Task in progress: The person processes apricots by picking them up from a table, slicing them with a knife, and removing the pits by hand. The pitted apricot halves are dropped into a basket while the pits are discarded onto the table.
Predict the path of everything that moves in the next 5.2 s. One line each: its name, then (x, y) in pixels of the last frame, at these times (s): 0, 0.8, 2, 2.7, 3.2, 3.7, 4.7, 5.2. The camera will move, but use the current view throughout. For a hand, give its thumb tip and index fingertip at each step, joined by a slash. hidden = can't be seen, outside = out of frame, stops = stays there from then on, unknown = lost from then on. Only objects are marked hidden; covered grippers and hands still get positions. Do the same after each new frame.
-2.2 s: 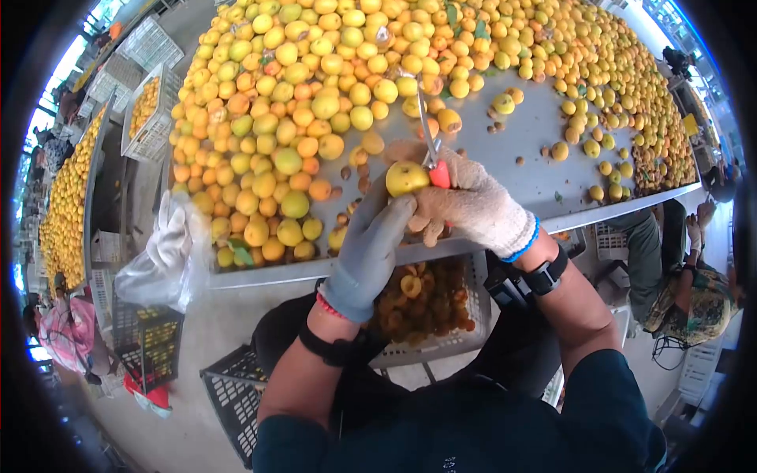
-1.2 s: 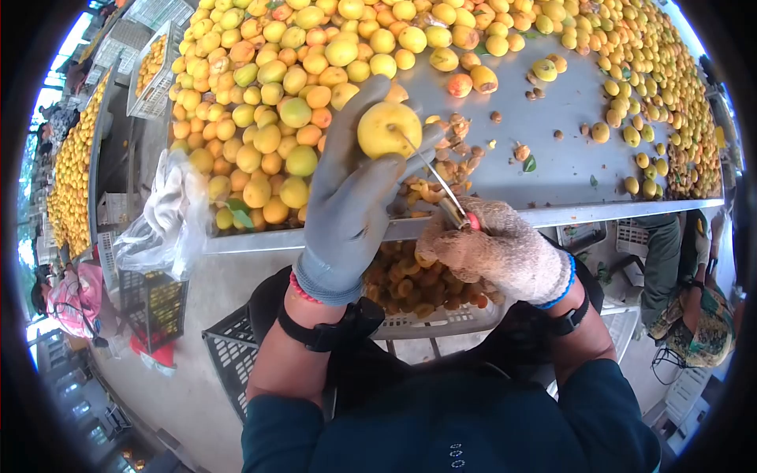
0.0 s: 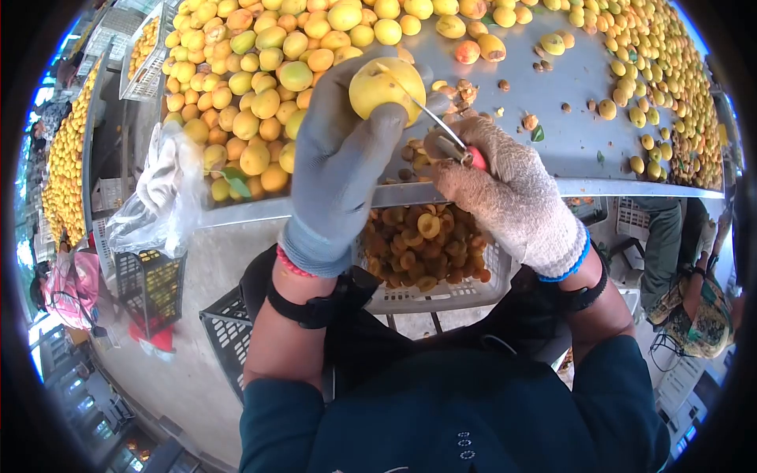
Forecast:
red-handled curved knife: (459, 145) (436, 147) (452, 173) (443, 146) (425, 166) (427, 148) (427, 145) (421, 153)
yellow apricot: (387, 91) (389, 101) (374, 98) (408, 105) (399, 113) (400, 99) (398, 99) (387, 109)
left hand: (378, 109)/(376, 51) (347, 97)/(398, 79) (362, 110)/(368, 54) (387, 117)/(410, 84) (345, 96)/(408, 82) (370, 92)/(418, 78) (344, 66)/(426, 82) (344, 78)/(408, 86)
right hand: (441, 174)/(443, 163) (415, 185)/(420, 218) (432, 210)/(428, 232) (427, 183)/(418, 215) (396, 193)/(406, 223) (418, 180)/(397, 205) (425, 170)/(422, 208) (430, 173)/(418, 214)

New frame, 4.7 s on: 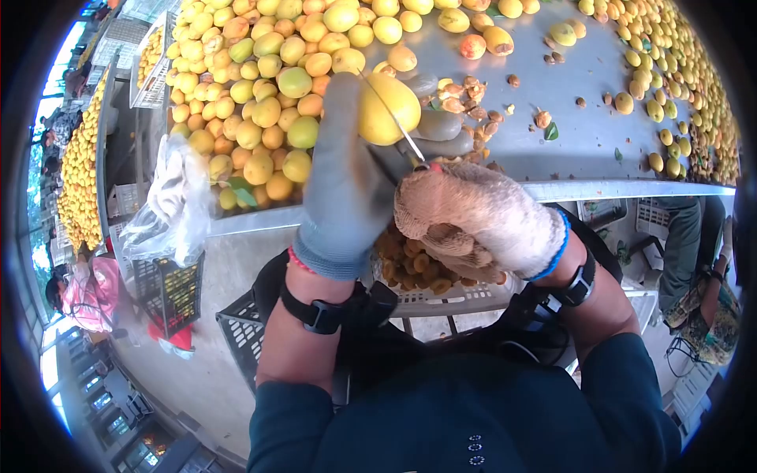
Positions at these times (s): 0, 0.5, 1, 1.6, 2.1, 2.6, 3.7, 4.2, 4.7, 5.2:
red-handled curved knife: (420, 157) (412, 167) (411, 163) (413, 172) (441, 204) (502, 152) (493, 142) (507, 151) (519, 163) (528, 135)
yellow apricot: (386, 109) (378, 118) (379, 117) (386, 127) (354, 113) (445, 176) (462, 175) (472, 157) (484, 182) (469, 164)
left hand: (322, 79)/(418, 86) (327, 90)/(401, 90) (337, 98)/(409, 93) (340, 102)/(424, 106) (311, 80)/(382, 87) (434, 142)/(433, 117) (460, 139)/(461, 162) (479, 132)/(473, 135) (487, 150)/(482, 154) (453, 124)/(452, 116)
right hand: (416, 187)/(417, 225) (420, 191)/(412, 232) (425, 196)/(400, 226) (414, 196)/(394, 213) (416, 250)/(427, 260) (577, 19)/(540, 77) (548, 39)/(539, 83) (588, 73)/(573, 113) (553, 11)/(565, 75) (512, 35)/(498, 42)

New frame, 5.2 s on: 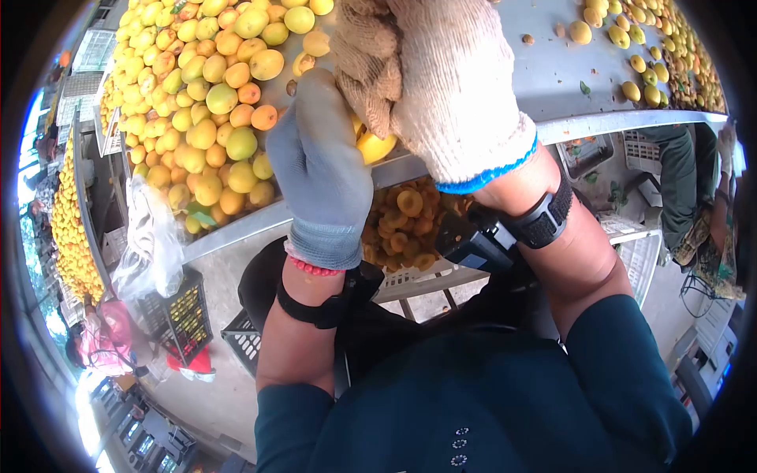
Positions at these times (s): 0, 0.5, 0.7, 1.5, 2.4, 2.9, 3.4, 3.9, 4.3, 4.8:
red-handled curved knife: (417, 82) (427, 53) (447, 23) outside outside outside outside outside (470, 12) (453, 23)
yellow apricot: (371, 136) (328, 113) (307, 116) (353, 134) (372, 142) (389, 135) (383, 127) (367, 101) (318, 101) (303, 92)
apricot half: hidden (371, 141) (347, 115) stops
left hand: (337, 99)/(341, 90) (295, 78)/(329, 63) (263, 82)/(335, 78) (311, 83)/(366, 102) (365, 90)/(401, 79) (368, 99)/(370, 98) (377, 90)/(372, 68) (352, 69)/(340, 48) (337, 91)/(301, 64) (336, 88)/(292, 51)
right hand: outside outside/(430, 16) outside outside/(395, 0) outside outside/(326, 18) (330, 41)/(321, 27) outside (333, 35)/(344, 22) (352, 77)/(311, 43)

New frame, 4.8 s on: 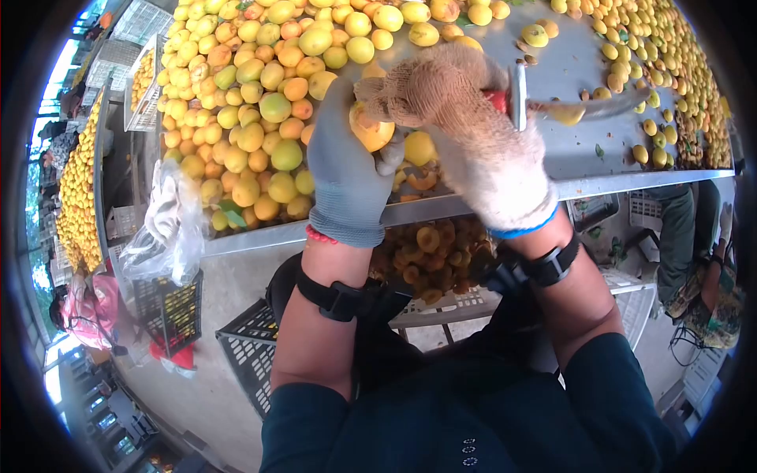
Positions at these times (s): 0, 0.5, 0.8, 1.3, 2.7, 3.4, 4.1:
red-handled curved knife: (517, 102) (541, 70) (551, 98) (554, 97) (559, 48) (552, 49) (558, 49)
yellow apricot: (371, 124) (383, 137) (379, 135) (379, 128) (433, 126) (444, 171) (450, 158)
left hand: (402, 128)/(366, 84) (406, 138)/(366, 91) (387, 129)/(346, 91) (387, 100)/(364, 78) (437, 124)/(425, 91) (426, 141)/(413, 93) (432, 136)/(427, 119)
right hand: (428, 126)/(408, 91) (485, 22)/(474, 63) (478, 50)/(465, 78) (440, 113)/(436, 95) (492, 37)/(478, 35) (503, 12)/(479, 53) (502, 16)/(482, 45)

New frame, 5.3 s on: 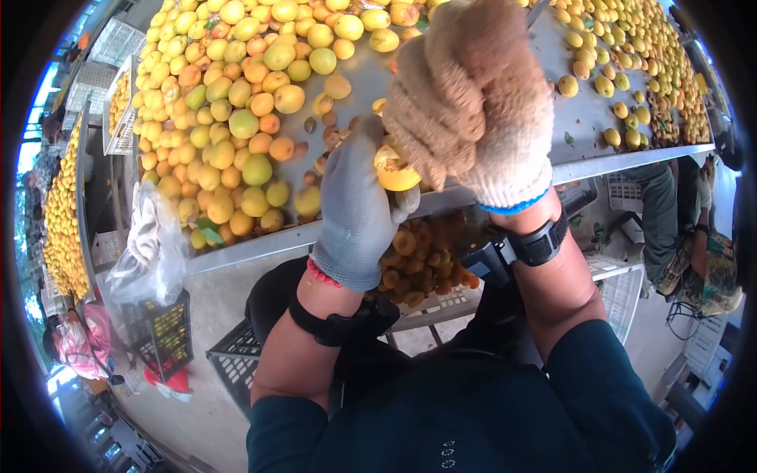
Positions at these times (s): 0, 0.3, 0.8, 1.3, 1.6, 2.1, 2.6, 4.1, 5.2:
red-handled curved knife: (520, 33) (499, 46) (485, 39) (550, 47) (563, 31) (544, 39) (534, 18) (541, 8) (381, 118)
yellow apricot: (397, 167) (404, 168) (404, 140) (393, 129) (409, 144) (412, 164) (402, 153) (371, 109) hidden
left hand: (400, 151)/(409, 133) (408, 158)/(391, 114) (369, 116)/(403, 116) (383, 124)/(395, 96) (397, 146)/(403, 116) (382, 174)/(389, 142) (395, 161)/(398, 123) (336, 93)/(386, 86) (164, 169)/(208, 135)
right hand: outside/(485, 68) (506, 20)/(447, 64) outside/(462, 6) outside/(548, 10) outside/(500, 28) (545, 8)/(500, 45) (522, 0)/(468, 55) outside/(484, 14) (384, 143)/(385, 127)

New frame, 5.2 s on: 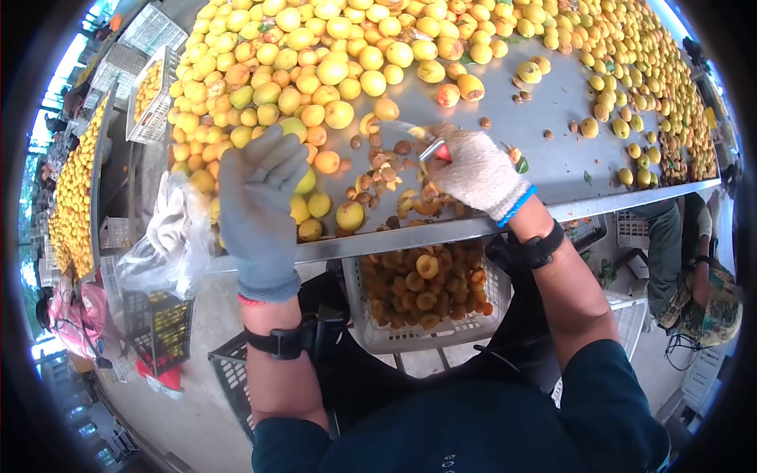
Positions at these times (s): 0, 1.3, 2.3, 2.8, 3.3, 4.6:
red-handled curved knife: (432, 145) (398, 147) (440, 255) (453, 268) (452, 270) (427, 268)
yellow apricot: (350, 215) (385, 167) (356, 182) (368, 204) (377, 211) (307, 180)
left hand: (221, 158)/(269, 134) (332, 167)/(382, 135) (318, 243)/(316, 126) (292, 273)/(343, 142) (307, 287)/(356, 144) (203, 263)/(274, 133)
right hand: (432, 168)/(434, 154) (381, 200)/(367, 146) (414, 279)/(414, 240) (434, 295)/(426, 256) (413, 293)/(412, 258) (404, 309)/(398, 271)

